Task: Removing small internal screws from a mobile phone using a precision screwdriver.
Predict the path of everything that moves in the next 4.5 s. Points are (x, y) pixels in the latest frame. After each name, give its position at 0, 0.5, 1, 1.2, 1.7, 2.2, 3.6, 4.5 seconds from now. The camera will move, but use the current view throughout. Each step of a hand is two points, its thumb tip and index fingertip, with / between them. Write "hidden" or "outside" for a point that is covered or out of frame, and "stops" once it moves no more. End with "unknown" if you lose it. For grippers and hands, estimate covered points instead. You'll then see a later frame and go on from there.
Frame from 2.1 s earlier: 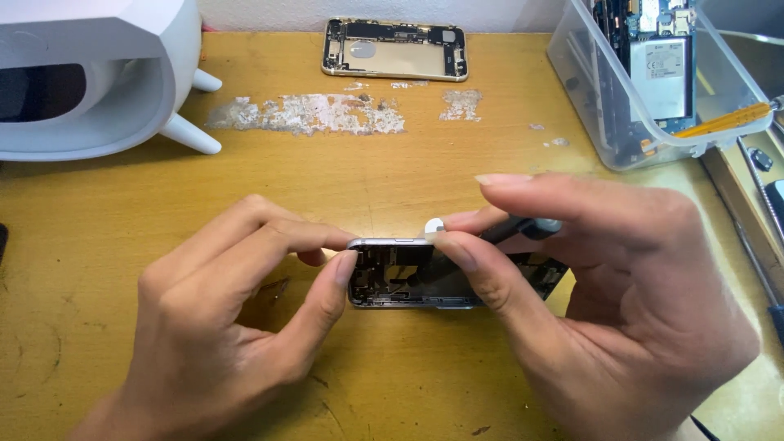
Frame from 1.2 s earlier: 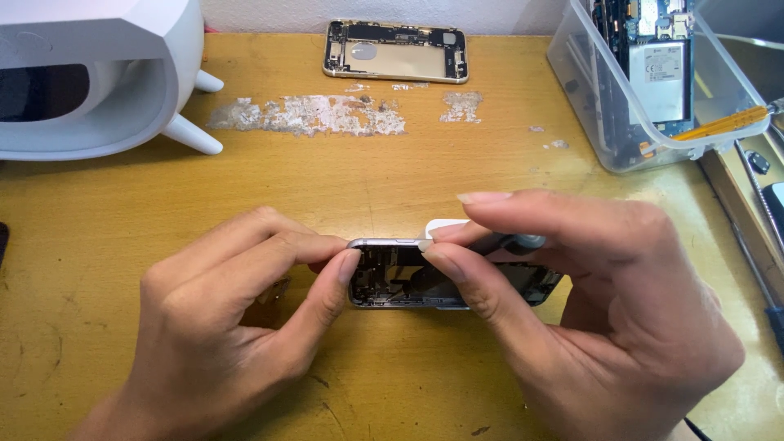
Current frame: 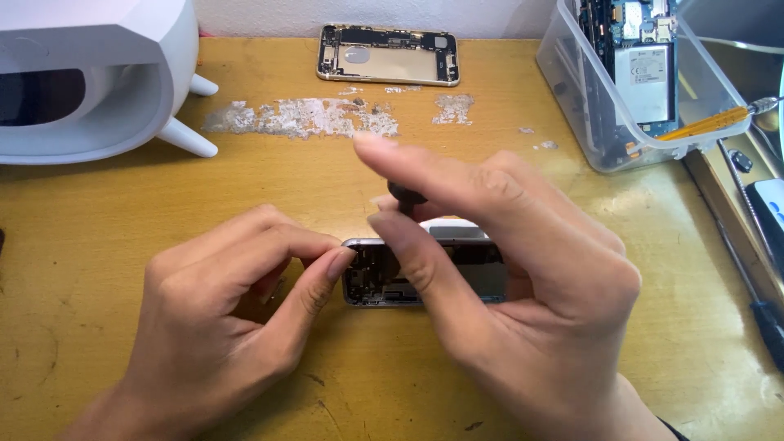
black precision screwdriver: (404, 206) (394, 214) (392, 231) (395, 220) (441, 219) (431, 214) (444, 220) (492, 197)
left hand: (344, 253)/(338, 269) (344, 254)/(339, 269) (344, 256)/(345, 266) (344, 255)/(341, 267) (343, 252)/(341, 259) (350, 253)/(346, 260) (353, 262)/(349, 234) (405, 302)/(380, 313)
right hand: (390, 215)/(411, 156) (394, 216)/(417, 156) (393, 218)/(415, 159) (398, 218)/(416, 158) (415, 212)/(434, 154) (410, 208)/(426, 147) (423, 203)/(439, 152) (502, 167)/(511, 126)

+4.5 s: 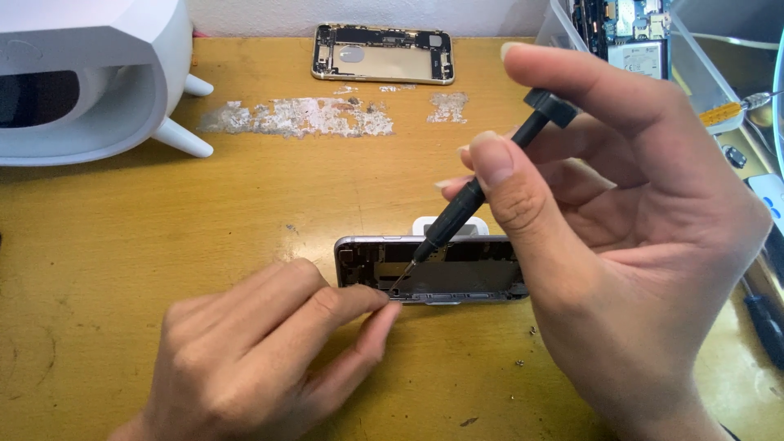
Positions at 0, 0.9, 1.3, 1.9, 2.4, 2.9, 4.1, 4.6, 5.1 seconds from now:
opened silver phone chassis: (443, 269) (443, 269) (443, 269) (444, 268) (317, 123) (368, 209) (417, 274) stops
black precision screwdriver: (475, 192) (474, 190) (473, 191) (628, 175) (563, 198) (607, 143) (442, 230) (385, 270) (324, 295)
white plastic phone stand: (450, 230) (450, 230) (450, 230) (450, 230) (450, 230) (516, 129) (518, 115) stops
left hand: (392, 298)/(368, 310) (514, 371)/(470, 423) (524, 377)/(473, 416) (376, 273)/(383, 237) (215, 132)/(239, 166) (301, 197)/(317, 179) (360, 354)/(364, 230) (354, 352)/(367, 223) (338, 309)/(360, 229)
right hand: (485, 163)/(492, 122) (547, 141)/(543, 112) (557, 125)/(544, 100) (644, 71)/(617, 58) (487, 249)/(455, 179) (518, 147)/(539, 91) (369, 272)/(505, 135) (331, 297)/(397, 206) (309, 352)/(284, 265)

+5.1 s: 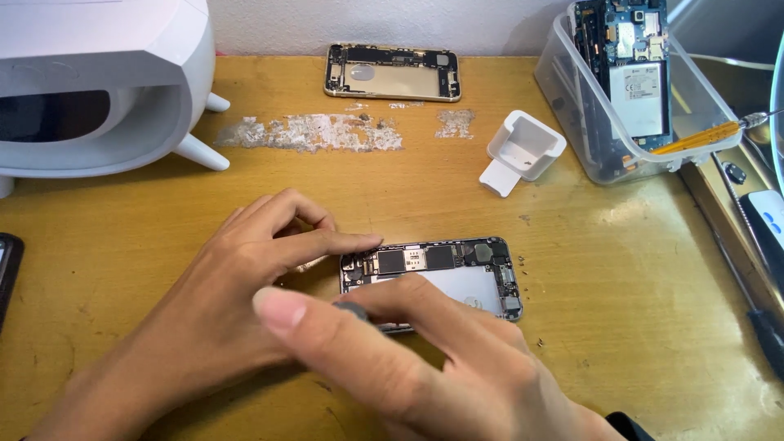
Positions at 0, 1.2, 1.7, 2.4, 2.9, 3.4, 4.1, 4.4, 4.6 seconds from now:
black precision screwdriver: (352, 311) (369, 305) (456, 229) (473, 222) (495, 208) (489, 211) stops
left hand: (354, 323)/(377, 245) (372, 350)/(363, 256) (370, 336)/(371, 289) (391, 327)/(381, 321) (426, 376)/(424, 408) (443, 395)/(427, 404) (450, 410)/(426, 428) (479, 424)/(410, 409) (468, 409)/(399, 408)
right hand: (335, 365)/(317, 283) (356, 321)/(349, 247) (413, 257)/(488, 138) (430, 239)/(519, 119) (446, 219)/(551, 102) (442, 220)/(545, 105) (436, 226)/(531, 114) stops

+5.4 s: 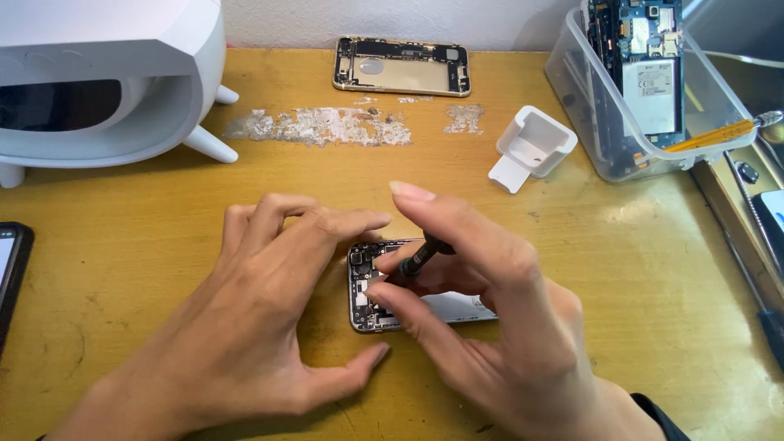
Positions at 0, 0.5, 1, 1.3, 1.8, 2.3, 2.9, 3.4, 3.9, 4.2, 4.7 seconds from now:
black precision screwdriver: (414, 262) (395, 290) (391, 294) (403, 280) (403, 270) (378, 280) (418, 262) (446, 249) (468, 230) (516, 206) (530, 202)
left hand: (381, 356)/(381, 230) (375, 344)/(387, 232) (374, 341)/(388, 232) (365, 344)/(387, 230) (371, 342)/(386, 231) (371, 340)/(391, 248) (375, 342)/(388, 231) (386, 342)/(390, 245) (387, 306)/(374, 297) (405, 319)/(378, 319) (450, 387)/(455, 397)
right hand: (381, 294)/(434, 207) (358, 302)/(406, 238) (353, 304)/(404, 245) (348, 301)/(383, 253) (347, 308)/(352, 260) (383, 329)/(326, 274) (391, 302)/(349, 248) (399, 268)/(480, 172) (422, 247)/(513, 139) (452, 220)/(563, 115) (470, 218)/(591, 116)

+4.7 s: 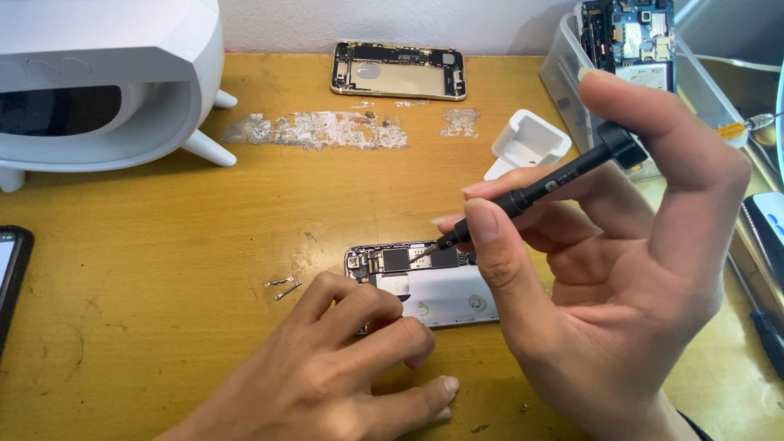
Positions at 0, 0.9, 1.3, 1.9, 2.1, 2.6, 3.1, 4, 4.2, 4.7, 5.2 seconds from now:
black precision screwdriver: (519, 201) (511, 202) (453, 245) (392, 289) (392, 290) (368, 301) (389, 290) (379, 276) (377, 292) (390, 278) (394, 265)
left hand: (444, 384)/(449, 394) (470, 409)/(464, 392) (387, 352)/(332, 301) (374, 337)/(337, 283) (373, 336)/(337, 286) (368, 333)/(346, 283) (360, 344)/(358, 270) (361, 339)/(354, 272) (366, 337)/(353, 275) (376, 332)/(348, 281) (367, 337)/(352, 275)
right hand: (461, 217)/(577, 117) (459, 209)/(580, 112) (404, 261)/(502, 160) (358, 297)/(397, 235) (356, 299)/(395, 239) (346, 338)/(305, 299) (335, 324)/(329, 279) (357, 316)/(320, 268) (358, 309)/(363, 227) (368, 298)/(386, 216) (361, 317)/(339, 262)

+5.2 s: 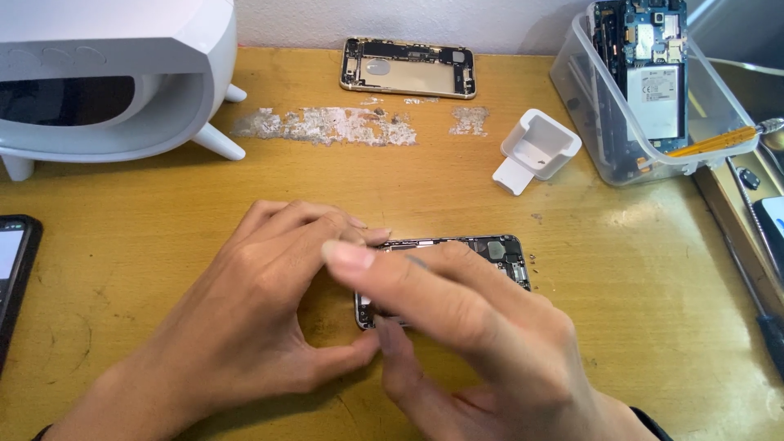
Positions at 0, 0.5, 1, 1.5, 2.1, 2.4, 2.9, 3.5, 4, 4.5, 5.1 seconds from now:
black precision screwdriver: (413, 263) (399, 286) (414, 283) (465, 237) (482, 225) (505, 208) (501, 212) (497, 215) (493, 218) (423, 273) (406, 287)
left hand: (378, 334)/(365, 272) (381, 341)/(361, 278) (374, 339)/(372, 263) (397, 324)/(372, 275) (397, 295)/(370, 299) (428, 344)/(404, 348) (440, 386)/(441, 409) (451, 385)/(456, 409) (474, 417)/(452, 368) (385, 349)/(367, 222) (380, 339)/(377, 246)
right hand: (377, 314)/(360, 259) (353, 314)/(341, 280) (358, 307)/(361, 273) (424, 250)/(508, 143) (446, 229)/(526, 130) (471, 205)/(556, 115) (462, 211)/(548, 119) (457, 217)/(539, 123) (455, 223)/(539, 126) (377, 290)/(441, 211) (359, 294)/(416, 236)

